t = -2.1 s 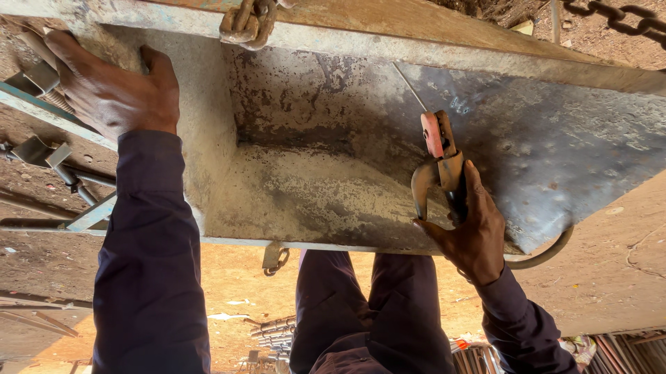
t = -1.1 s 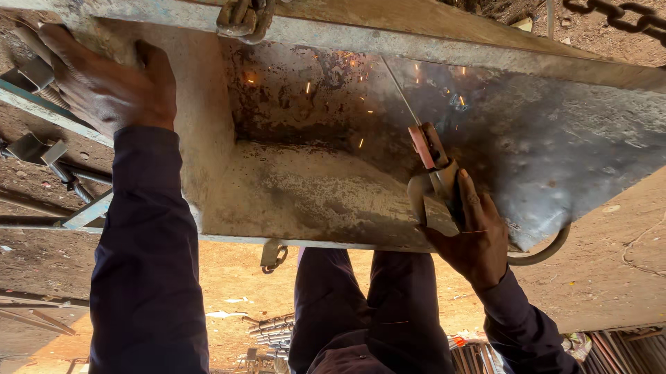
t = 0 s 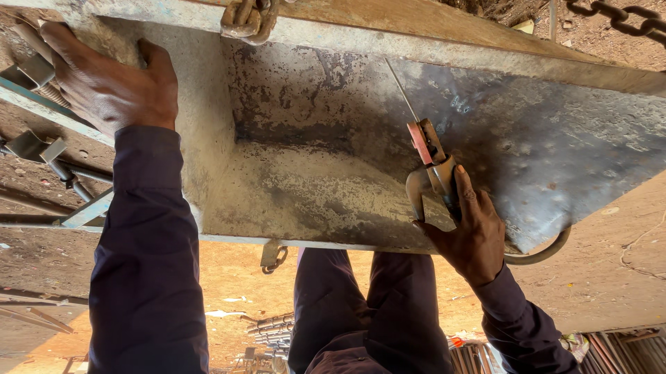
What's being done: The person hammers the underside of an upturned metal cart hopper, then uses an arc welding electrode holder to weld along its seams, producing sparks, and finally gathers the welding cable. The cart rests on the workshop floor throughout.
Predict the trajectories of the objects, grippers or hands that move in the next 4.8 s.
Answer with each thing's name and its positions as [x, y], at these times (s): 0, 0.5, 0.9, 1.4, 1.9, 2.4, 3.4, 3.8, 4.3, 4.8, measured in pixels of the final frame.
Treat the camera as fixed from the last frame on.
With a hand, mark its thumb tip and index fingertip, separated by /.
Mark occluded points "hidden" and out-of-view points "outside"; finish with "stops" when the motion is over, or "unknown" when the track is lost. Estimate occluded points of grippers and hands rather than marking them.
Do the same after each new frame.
welding electrode holder with rod and cable: [437, 170] [438, 167] [438, 167] [429, 177] [433, 170] [434, 165] [418, 220] [382, 187] [349, 159] [334, 142]
left hand: [138, 65]/[50, 39] [134, 65]/[55, 40] [136, 65]/[53, 42] [136, 63]/[50, 40] [133, 63]/[48, 44] [132, 62]/[52, 41] [213, 25]/[171, 15] [231, 21]/[181, 5] [216, 11]/[175, 2] [221, 7]/outside
right hand: [421, 221]/[462, 166] [415, 222]/[463, 163] [418, 222]/[462, 167] [417, 227]/[456, 171] [419, 223]/[460, 167] [417, 220]/[460, 162] [390, 272]/[434, 217] [384, 222]/[400, 206] [355, 193]/[373, 176] [343, 162]/[361, 142]

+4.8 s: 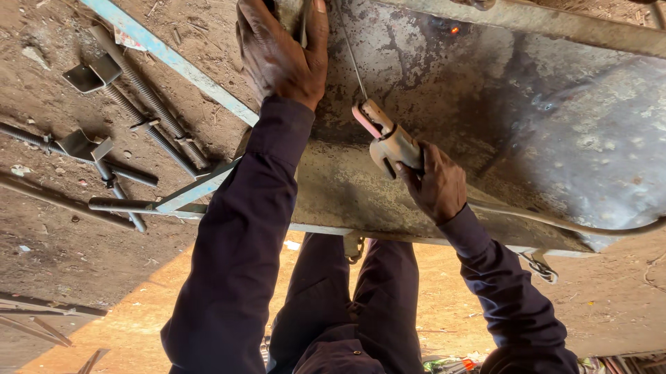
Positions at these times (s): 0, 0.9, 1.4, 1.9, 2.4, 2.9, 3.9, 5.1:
welding electrode holder with rod and cable: [391, 143] [395, 129] [395, 126] [396, 126] [397, 125] [393, 138] [399, 127] [396, 133]
right hand: [399, 163]/[419, 143] [402, 150]/[423, 131] [403, 149]/[423, 129] [404, 149]/[424, 131] [404, 148]/[425, 128] [404, 156]/[422, 137] [406, 147]/[427, 128] [405, 152]/[424, 133]

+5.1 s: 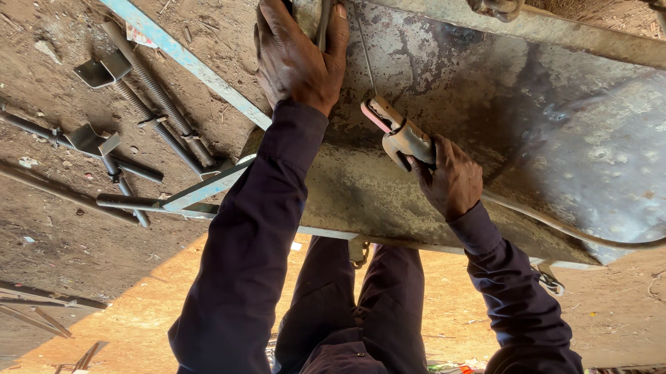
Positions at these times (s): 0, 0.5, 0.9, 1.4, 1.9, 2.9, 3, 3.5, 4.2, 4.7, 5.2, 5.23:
left hand: [341, 10]/outside [342, 13]/outside [343, 12]/outside [343, 11]/outside [344, 17]/outside [341, 13]/outside [342, 14]/outside [341, 13]/outside [342, 13]/[290, 6] [342, 13]/[293, 14] [342, 12]/[291, 0] [342, 12]/[291, 1]
right hand: [412, 157]/[432, 139] [412, 153]/[432, 134] [412, 150]/[433, 131] [413, 148]/[432, 124] [414, 155]/[433, 134] [412, 148]/[432, 128] [412, 147]/[432, 127] [412, 145]/[432, 122] [413, 153]/[432, 133] [411, 148]/[431, 130] [412, 145]/[432, 121] [412, 146]/[432, 122]

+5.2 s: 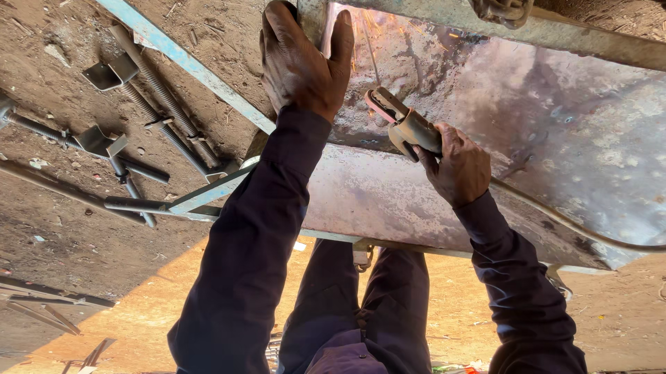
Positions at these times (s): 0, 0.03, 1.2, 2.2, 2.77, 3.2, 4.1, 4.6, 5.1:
left hand: [347, 16]/[296, 4] [347, 15]/[296, 4] [349, 17]/[299, 9] [350, 17]/[298, 11] [349, 19]/outside [349, 17]/outside [349, 19]/[299, 6] [350, 21]/outside [355, 21]/outside
right hand: [417, 147]/[437, 123] [417, 147]/[437, 123] [419, 150]/[438, 130] [419, 145]/[438, 125] [422, 153]/[442, 132] [420, 150]/[438, 131] [420, 143]/[440, 124] [422, 151]/[441, 129] [422, 155]/[443, 139]

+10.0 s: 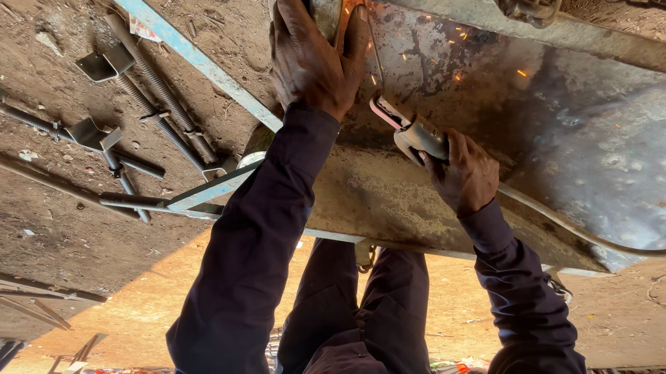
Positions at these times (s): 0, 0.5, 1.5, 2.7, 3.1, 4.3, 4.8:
welding electrode holder with rod and cable: [415, 132] [413, 134] [416, 124] [411, 141] [415, 130] [413, 185] [498, 260]
right hand: [423, 152]/[445, 134] [421, 153]/[443, 136] [422, 145]/[447, 130] [418, 160]/[439, 143] [422, 150]/[443, 135] [425, 205]/[445, 186] [506, 275]/[529, 260]

